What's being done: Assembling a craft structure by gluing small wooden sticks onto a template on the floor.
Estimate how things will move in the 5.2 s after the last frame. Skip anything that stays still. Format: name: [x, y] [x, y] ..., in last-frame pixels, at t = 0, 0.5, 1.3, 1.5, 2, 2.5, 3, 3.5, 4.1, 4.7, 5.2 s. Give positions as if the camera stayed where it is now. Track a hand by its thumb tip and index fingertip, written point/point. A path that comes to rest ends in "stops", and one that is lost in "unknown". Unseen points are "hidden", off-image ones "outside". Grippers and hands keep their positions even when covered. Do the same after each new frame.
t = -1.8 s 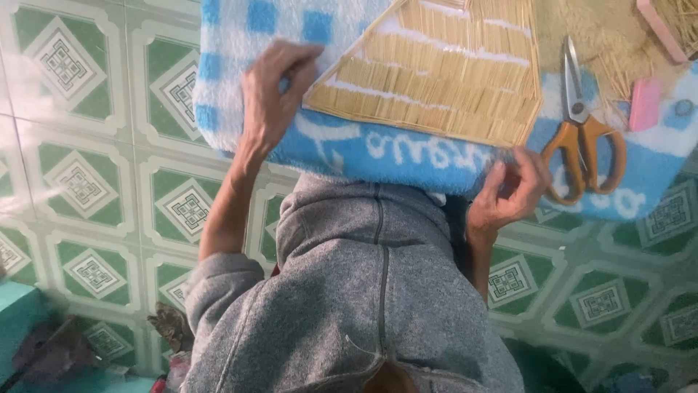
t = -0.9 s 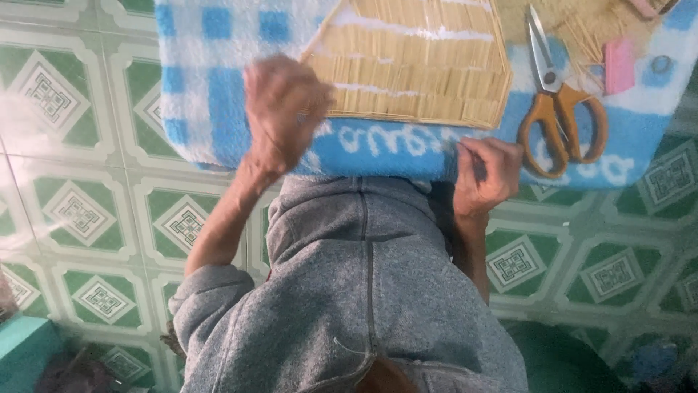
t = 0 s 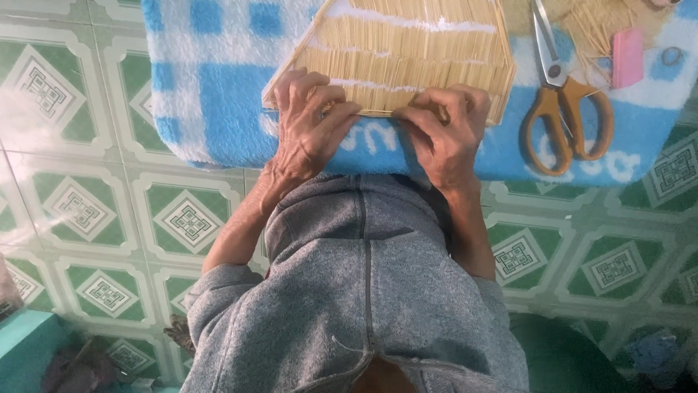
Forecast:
left hand: [360, 114]/[356, 107] [361, 111]/[356, 102] [268, 115]/[262, 109] [270, 117]/[269, 113] [281, 121]/[279, 122] [257, 102]/[254, 96] [277, 105]/[268, 89] [276, 101]/[274, 91] stops
right hand: [395, 113]/[396, 110] [386, 109]/[391, 104] [396, 108]/[404, 100] [399, 110]/[407, 104] [312, 123]/[321, 127] [300, 97]/[307, 104] [287, 94]/[293, 97] [291, 97]/[299, 95] [289, 97]/[298, 100] [351, 86]/[355, 93] [332, 101]/[344, 101]

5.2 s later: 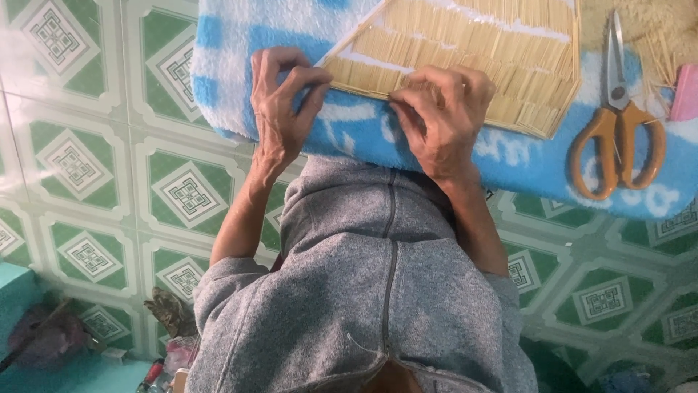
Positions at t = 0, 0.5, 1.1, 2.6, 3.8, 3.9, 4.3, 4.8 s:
left hand: [328, 81]/[327, 78] [326, 78]/[327, 76] [362, 94]/[362, 99] [425, 114]/[423, 106] [429, 112]/[428, 111] [426, 111]/[424, 112] [426, 116]/[427, 111] [426, 116]/[424, 117]
right hand: [384, 95]/[396, 96] [458, 102]/[459, 107] [458, 115]/[467, 111] [460, 123]/[468, 122] [540, 130]/[543, 135] [542, 130]/[545, 136] [550, 130]/[549, 137] [604, 142]/[601, 146]

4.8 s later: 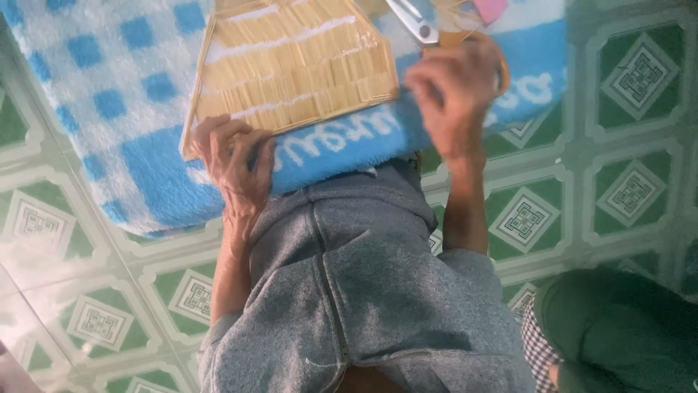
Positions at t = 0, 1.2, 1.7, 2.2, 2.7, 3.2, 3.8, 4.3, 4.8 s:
orange-handled scissors: [430, 36] [430, 36] [430, 36] [439, 37] [476, 68] [436, 171] [409, 170] [450, 127] [434, 78]
pink sanding block: [491, 9] [491, 9] [491, 9] [491, 9] [491, 9] [491, 9] [491, 9] [491, 9] outside
thin wooden stick: hidden hidden [343, 188] [343, 179] [362, 168] [382, 156] [381, 157] [404, 146] [346, 174]
left hand: [274, 137]/[268, 139] [267, 146]/[261, 149] [346, 193]/[342, 171] [340, 176]/[347, 173] [359, 189]/[366, 178] [380, 168]/[381, 150] [382, 163]/[385, 149] [398, 160]/[406, 143] [347, 185]/[343, 168]
right hand: [408, 74]/[408, 79] outside [349, 185]/[354, 187] [472, 92]/[490, 72] [495, 127]/[505, 95] [433, 193]/[446, 169] [405, 187]/[426, 165] [445, 149]/[468, 140] outside

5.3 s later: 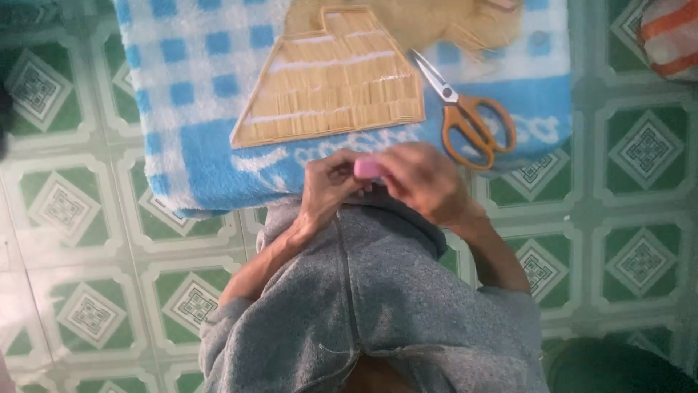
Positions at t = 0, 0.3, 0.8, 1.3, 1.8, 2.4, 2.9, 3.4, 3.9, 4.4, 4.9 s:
pink sanding block: [369, 168] [345, 167] [359, 139] [381, 154] [369, 163] [325, 200] [313, 221] [308, 234] [338, 206] [343, 125] [344, 137]
thin wooden stick: [364, 176] [364, 177] [363, 178] [355, 185] [355, 175] hidden hidden hidden hidden [349, 173] [346, 173]
left hand: [369, 175]/[367, 159] [364, 190]/[362, 174] [358, 189]/[362, 177] [353, 183]/[353, 172] [355, 188]/[353, 180] [288, 184]/[292, 185] [231, 176]/[230, 178] [316, 220]/[316, 217] [337, 204]/[339, 200] [345, 189]/[347, 178] [347, 185]/[345, 177]
right hand: [378, 172]/[379, 153] [374, 183]/[356, 170] [391, 143]/[403, 122] [414, 156]/[407, 136] [402, 168]/[383, 151] [352, 212]/[348, 195] [353, 218]/[346, 203] [367, 225]/[355, 207] [389, 226]/[379, 191] [378, 137]/[388, 119] [373, 155]/[382, 137]

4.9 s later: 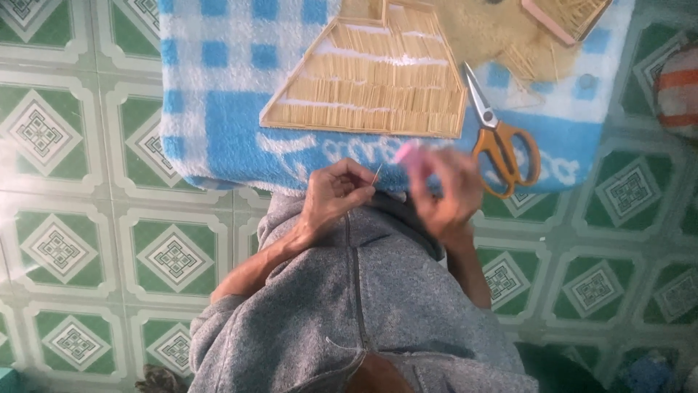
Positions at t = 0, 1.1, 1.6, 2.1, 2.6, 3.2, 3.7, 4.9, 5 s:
pink sanding block: [412, 157] [417, 155] [429, 153] [405, 169] [411, 201] [400, 177] [392, 178] [525, 100] [525, 100]
thin wooden stick: [375, 176] [376, 172] [378, 177] [381, 187] [375, 194] [382, 192] [378, 187] [350, 194] [353, 195]
left hand: [374, 190]/[372, 180] [370, 188]/[372, 172] [376, 192]/[378, 182] [377, 200]/[379, 192] [370, 190]/[363, 184] [379, 205]/[381, 196] [378, 195]/[378, 184] [342, 196]/[343, 195] [345, 199]/[347, 195]
right hand: [411, 166]/[427, 151] [405, 169]/[417, 154] [424, 159]/[438, 140] [410, 182]/[421, 162] [411, 219]/[405, 195] [401, 185]/[414, 170] [398, 190]/[408, 176] [351, 192]/[356, 195] [351, 195]/[356, 196]

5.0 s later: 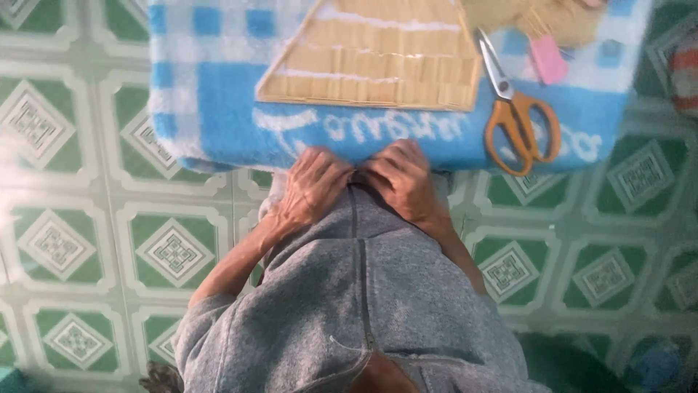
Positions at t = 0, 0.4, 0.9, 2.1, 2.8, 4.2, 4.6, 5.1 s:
thin wooden stick: [358, 168] [360, 174] hidden [367, 106] stops
left hand: [349, 172]/[352, 168] [351, 173]/[351, 171] [341, 156]/[341, 156] [356, 115]/[352, 96] [355, 112]/[351, 97] [358, 109]/[355, 99] stops
right hand: [356, 167]/[361, 168] [369, 172]/[371, 174] [423, 132]/[421, 132] [379, 97]/[385, 102] [376, 96]/[382, 102] [372, 100]/[380, 101] stops

